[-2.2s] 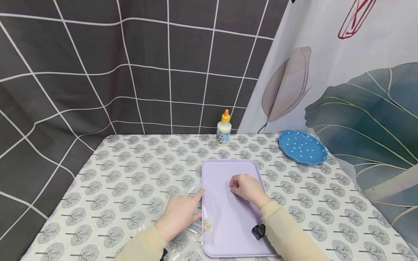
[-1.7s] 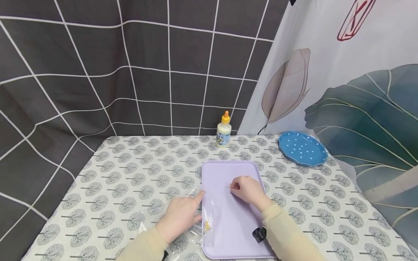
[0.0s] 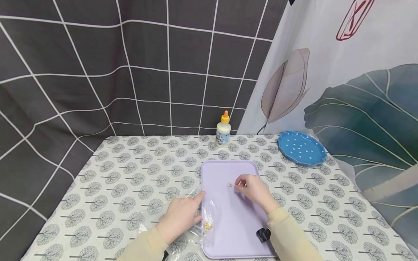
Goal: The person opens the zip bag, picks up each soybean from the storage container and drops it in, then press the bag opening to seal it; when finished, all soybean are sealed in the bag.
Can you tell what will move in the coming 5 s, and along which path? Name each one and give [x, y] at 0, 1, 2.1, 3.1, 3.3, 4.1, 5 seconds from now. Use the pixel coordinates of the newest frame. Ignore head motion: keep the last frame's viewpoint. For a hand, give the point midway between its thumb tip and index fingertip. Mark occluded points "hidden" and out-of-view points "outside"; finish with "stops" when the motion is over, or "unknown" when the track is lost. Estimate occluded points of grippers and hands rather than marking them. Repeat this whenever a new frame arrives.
soybean: [231, 185] [230, 186] [222, 190] hidden hidden hidden hidden
right hand: [237, 188] [234, 187] [224, 193] [228, 192] [233, 190] [233, 187] [234, 187]

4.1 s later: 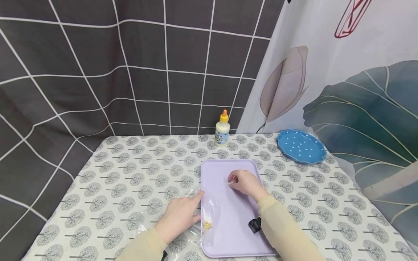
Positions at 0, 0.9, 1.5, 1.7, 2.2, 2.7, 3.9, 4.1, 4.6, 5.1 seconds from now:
soybean: [229, 184] [230, 184] [252, 215] [261, 227] [261, 227] [270, 240] [256, 242] [254, 241] [230, 215] [210, 205]
right hand: [232, 186] [233, 186] [246, 198] [254, 206] [268, 226] [274, 242] [260, 246] [258, 243] [234, 217] [214, 206]

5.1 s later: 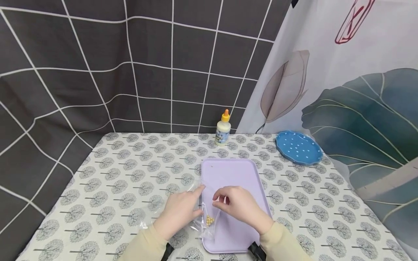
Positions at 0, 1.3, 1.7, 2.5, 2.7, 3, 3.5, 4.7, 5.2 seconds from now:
soybean: [212, 167] [212, 167] [212, 167] [213, 168] [213, 169] [218, 169] [218, 180] hidden hidden
left hand: [206, 200] [206, 199] [205, 199] [205, 198] [203, 198] [202, 197] [201, 197] [200, 188] [197, 183]
right hand: [216, 203] [218, 174] [217, 167] [216, 169] [216, 170] [220, 170] [219, 183] [218, 216] [220, 215]

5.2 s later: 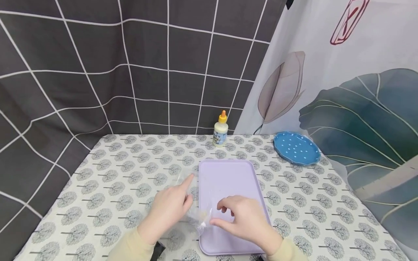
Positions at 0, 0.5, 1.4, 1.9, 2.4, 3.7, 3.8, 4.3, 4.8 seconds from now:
clear plastic zip bag: [178, 219] [179, 220] [187, 221] [185, 226] [185, 229] [186, 230] [186, 230] [189, 234] [188, 241]
left hand: [194, 185] [195, 188] [204, 196] [212, 205] [212, 209] [216, 214] [216, 214] [218, 219] [218, 240]
right hand: [217, 217] [217, 209] [224, 197] [217, 209] [219, 211] [221, 216] [221, 216] [221, 223] [233, 251]

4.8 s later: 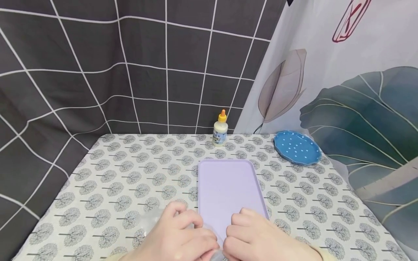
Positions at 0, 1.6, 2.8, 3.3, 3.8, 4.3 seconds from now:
clear plastic zip bag: [186, 245] [209, 248] [197, 235] [189, 221] [182, 219] [174, 214]
left hand: [216, 244] [163, 243] [153, 197] [189, 202] [161, 193] [147, 188]
right hand: [232, 255] [269, 250] [246, 224] [222, 225] [215, 222] [209, 225]

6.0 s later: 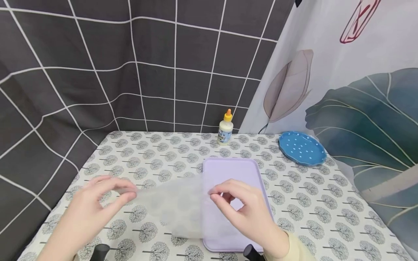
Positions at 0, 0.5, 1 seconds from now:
clear plastic zip bag: [175, 207] [163, 210] hidden
left hand: [136, 193] [129, 167] unknown
right hand: [213, 196] [197, 182] unknown

